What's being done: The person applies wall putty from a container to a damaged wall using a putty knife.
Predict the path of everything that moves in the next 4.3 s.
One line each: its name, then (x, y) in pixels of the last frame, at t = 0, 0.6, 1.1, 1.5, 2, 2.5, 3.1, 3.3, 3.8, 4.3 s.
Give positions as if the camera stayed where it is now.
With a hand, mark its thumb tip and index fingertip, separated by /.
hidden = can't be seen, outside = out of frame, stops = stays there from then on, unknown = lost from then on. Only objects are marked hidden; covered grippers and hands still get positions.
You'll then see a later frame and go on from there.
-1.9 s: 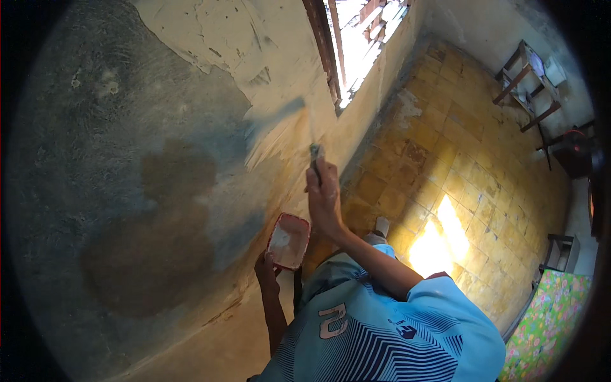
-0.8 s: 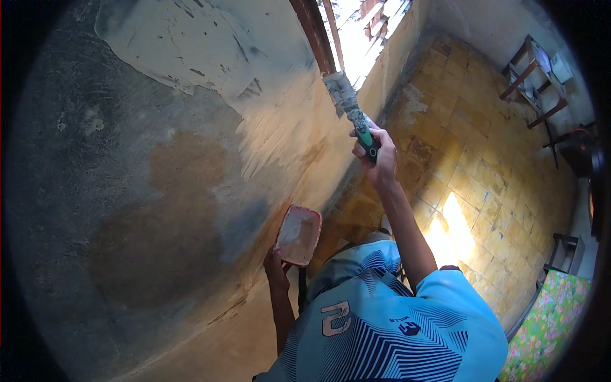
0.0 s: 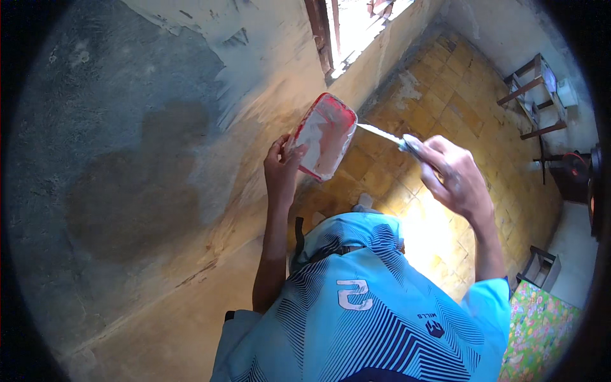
red plastic putty container: (324, 136) (328, 137) (290, 194) (274, 207) (270, 209) (272, 206) (271, 209) (271, 209) (272, 215) (272, 216)
green-handled putty knife: (401, 143) (374, 138) (341, 81) (331, 77) (319, 77) (284, 114) (233, 158) (301, 91) (263, 148) (261, 138)
left hand: (300, 145)/(292, 138) (326, 149)/(296, 144) (269, 209)/(276, 209) (255, 222)/(260, 220) (252, 223)/(256, 220) (253, 219)/(256, 216) (253, 225)/(253, 220) (251, 223)/(256, 221) (253, 222)/(259, 219) (252, 228)/(257, 225)
right hand: (426, 168)/(409, 144) (376, 122)/(385, 126) (347, 95)/(339, 84) (334, 93)/(329, 85) (320, 96)/(320, 90) (273, 135)/(283, 126) (241, 178)/(245, 159) (288, 112)/(295, 102) (262, 179)/(265, 162) (259, 174)/(262, 159)

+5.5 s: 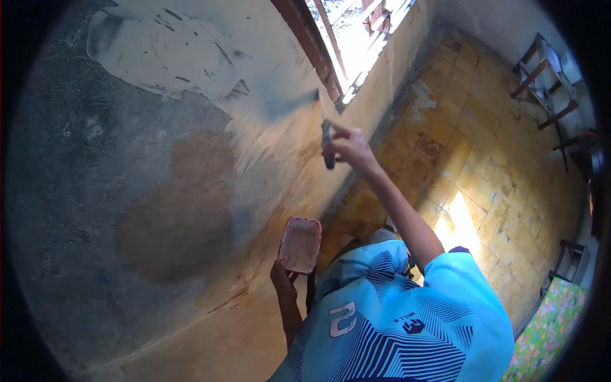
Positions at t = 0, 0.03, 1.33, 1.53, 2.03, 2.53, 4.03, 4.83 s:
red plastic putty container: (300, 244) (300, 244) (327, 188) (333, 186) (331, 191) (323, 189) (322, 185) (294, 246)
green-handled putty knife: (326, 129) (322, 135) (393, 198) (384, 176) (368, 178) (352, 179) (343, 213) (356, 152)
left hand: (279, 261)/(286, 258) (279, 261)/(286, 258) (310, 202)/(300, 193) (324, 200)/(302, 187) (340, 200)/(309, 187) (304, 209)/(299, 193) (306, 209)/(297, 197) (277, 263)/(282, 249)
right hand: (325, 149)/(327, 127) (324, 160)/(324, 138) (420, 210)/(401, 195) (407, 177)/(393, 168) (351, 212)/(351, 211) (355, 162)/(358, 168) (358, 208)/(347, 203) (362, 167)/(362, 155)

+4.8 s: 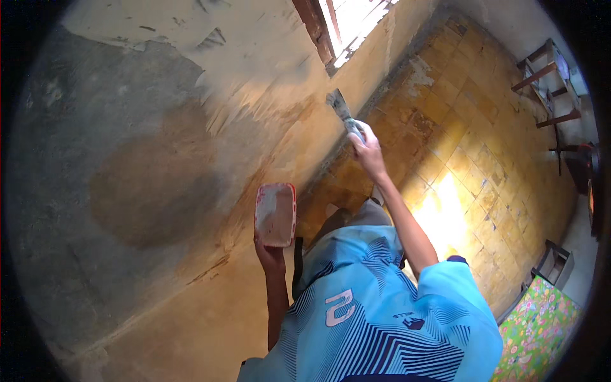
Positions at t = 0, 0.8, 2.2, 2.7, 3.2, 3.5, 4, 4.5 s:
red plastic putty container: (275, 215) (250, 231) (251, 234) (255, 230) (294, 194) (330, 157) (343, 143) (353, 143)
green-handled putty knife: (347, 118) (301, 142) (324, 100) (325, 99) (352, 164) (379, 178) (431, 146) (408, 148)
left hand: (256, 232)/(262, 217) (233, 248)/(237, 232) (233, 249)/(238, 231) (235, 245)/(240, 229) (267, 211)/(273, 199) (296, 171)/(308, 162) (316, 156)/(315, 151) (361, 149)/(337, 139)
right hand: (352, 134)/(353, 122) (294, 154)/(304, 145) (312, 119)/(322, 110) (310, 121)/(323, 107) (366, 176)/(354, 163) (402, 198)/(385, 182) (454, 156)/(439, 141) (380, 160)/(382, 153)

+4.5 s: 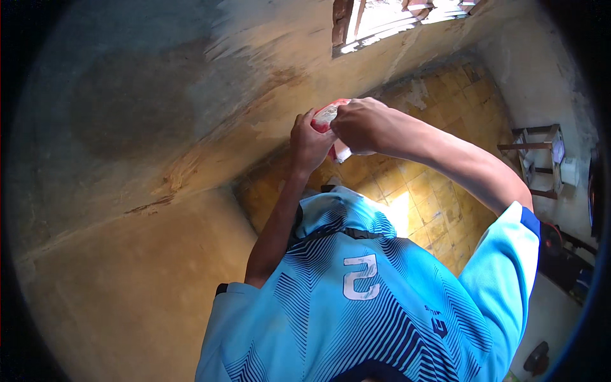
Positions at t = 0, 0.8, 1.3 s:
red plastic putty container: (330, 119) (303, 135) (240, 163)
green-handled putty knife: (381, 140) (353, 137) (331, 99)
left hand: (336, 127)/(317, 111) (282, 135)/(276, 140) (215, 169)/(224, 163)
right hand: (351, 140)/(355, 135) (369, 123)/(361, 132) (330, 112)/(328, 108)

